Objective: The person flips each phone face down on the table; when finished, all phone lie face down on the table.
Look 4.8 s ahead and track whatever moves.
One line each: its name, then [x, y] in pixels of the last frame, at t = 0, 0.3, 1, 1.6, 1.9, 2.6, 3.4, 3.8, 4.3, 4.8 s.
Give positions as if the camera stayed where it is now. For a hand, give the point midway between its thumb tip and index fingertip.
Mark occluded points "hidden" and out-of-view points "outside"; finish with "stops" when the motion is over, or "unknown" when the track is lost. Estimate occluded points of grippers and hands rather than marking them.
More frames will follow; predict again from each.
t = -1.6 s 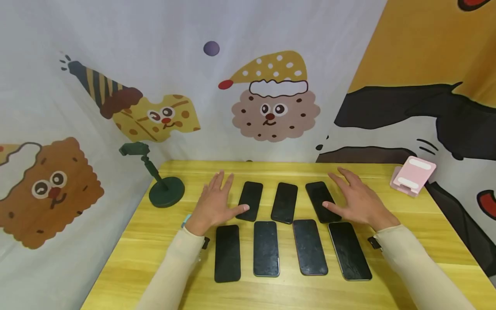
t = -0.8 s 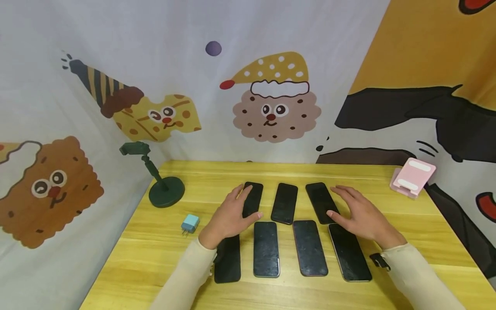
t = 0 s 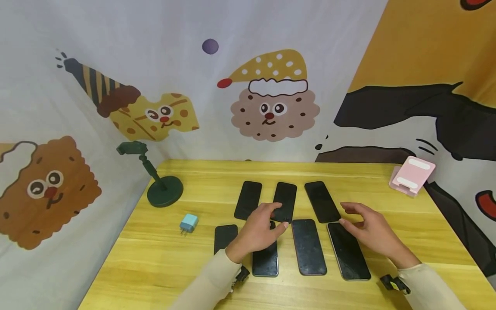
white phone: [349, 251] [349, 251] [349, 251] [349, 251] [350, 251] [347, 250] [356, 248] [360, 248] [355, 249] [352, 253]
left hand: [287, 215] [300, 224] [333, 242] [341, 243] [340, 242] [345, 241] [349, 248] [350, 247] [347, 246] [347, 250]
right hand: [343, 213] [348, 219] [356, 235] [359, 238] [358, 240] [349, 242] [356, 240] [362, 239] [364, 240] [360, 245]

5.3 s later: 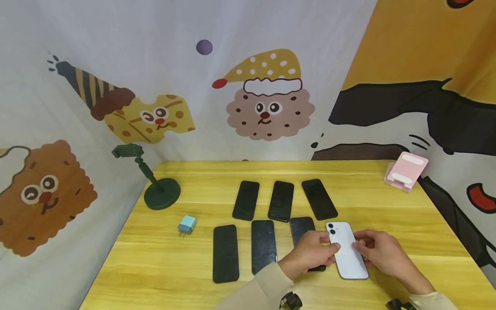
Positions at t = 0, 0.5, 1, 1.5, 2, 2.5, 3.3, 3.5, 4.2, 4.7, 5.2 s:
pink phone: [307, 244] [307, 244] [307, 244] [307, 244] [307, 245] [307, 247] [312, 246] [318, 247] [319, 242] [317, 244] [315, 250]
left hand: [341, 244] [337, 241] [314, 234] [299, 235] [298, 234] [295, 233] [313, 238] [315, 240] [310, 237] [308, 240] [309, 242]
right hand: [356, 243] [355, 239] [335, 230] [317, 230] [315, 235] [313, 240] [310, 236] [313, 235] [321, 231] [322, 234] [322, 241]

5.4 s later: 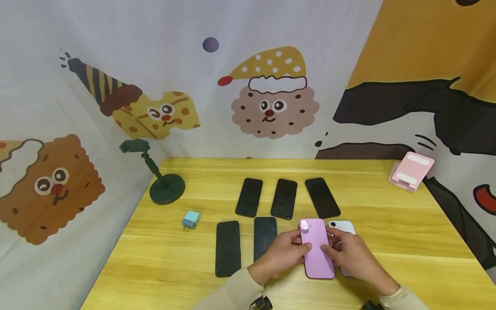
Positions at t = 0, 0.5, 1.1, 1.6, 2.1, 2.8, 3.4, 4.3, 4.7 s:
teal phone: [266, 241] [266, 241] [266, 241] [266, 241] [266, 241] [267, 244] [270, 242] [286, 243] [288, 240]
left hand: [314, 242] [315, 244] [310, 238] [287, 232] [265, 230] [257, 230] [263, 229] [287, 236] [279, 232]
right hand: [324, 240] [324, 242] [322, 239] [302, 231] [284, 227] [278, 233] [278, 235] [285, 229] [289, 227]

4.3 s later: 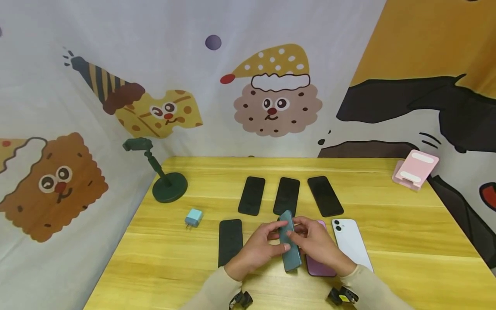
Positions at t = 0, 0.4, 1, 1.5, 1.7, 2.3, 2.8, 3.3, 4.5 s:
teal phone: [289, 241] [291, 239] [286, 241] [284, 246] [284, 247] stops
left hand: [290, 235] [282, 231] [277, 233] [277, 235] [276, 236] [275, 235] [262, 232] [238, 230] [218, 230]
right hand: [288, 227] [292, 226] [292, 227] [294, 236] [292, 236] [293, 239] [283, 231] [261, 225] [241, 231]

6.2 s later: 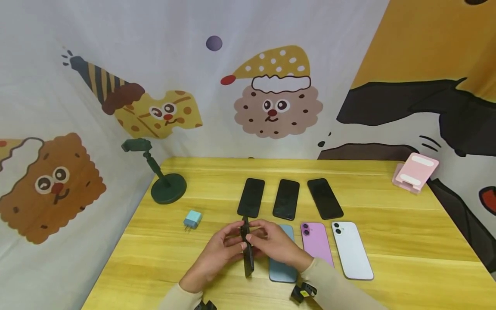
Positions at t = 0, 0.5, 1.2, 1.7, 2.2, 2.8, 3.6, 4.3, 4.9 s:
black phone: [248, 246] [251, 244] [245, 243] [240, 248] [240, 253] stops
left hand: [247, 233] [244, 233] [236, 230] [230, 234] [234, 237] [233, 237] [238, 207] [245, 191] [243, 190]
right hand: [247, 232] [253, 231] [249, 229] [249, 235] [252, 240] [254, 238] [255, 209] [261, 195] [261, 194]

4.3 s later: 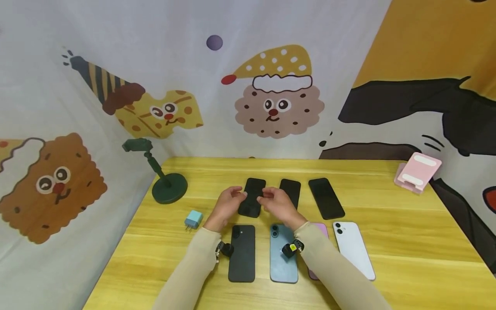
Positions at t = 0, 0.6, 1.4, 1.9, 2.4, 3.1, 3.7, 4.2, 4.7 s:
black phone: [252, 197] [252, 197] [255, 196] [263, 197] [266, 196] [262, 194] [257, 200] [262, 201] [262, 203]
left hand: [246, 190] [244, 190] [252, 188] [265, 189] [264, 192] [255, 192] [250, 195] stops
right hand: [262, 194] [262, 193] [261, 194] [265, 188] [269, 189] [267, 189] [267, 195] [271, 195] [272, 195]

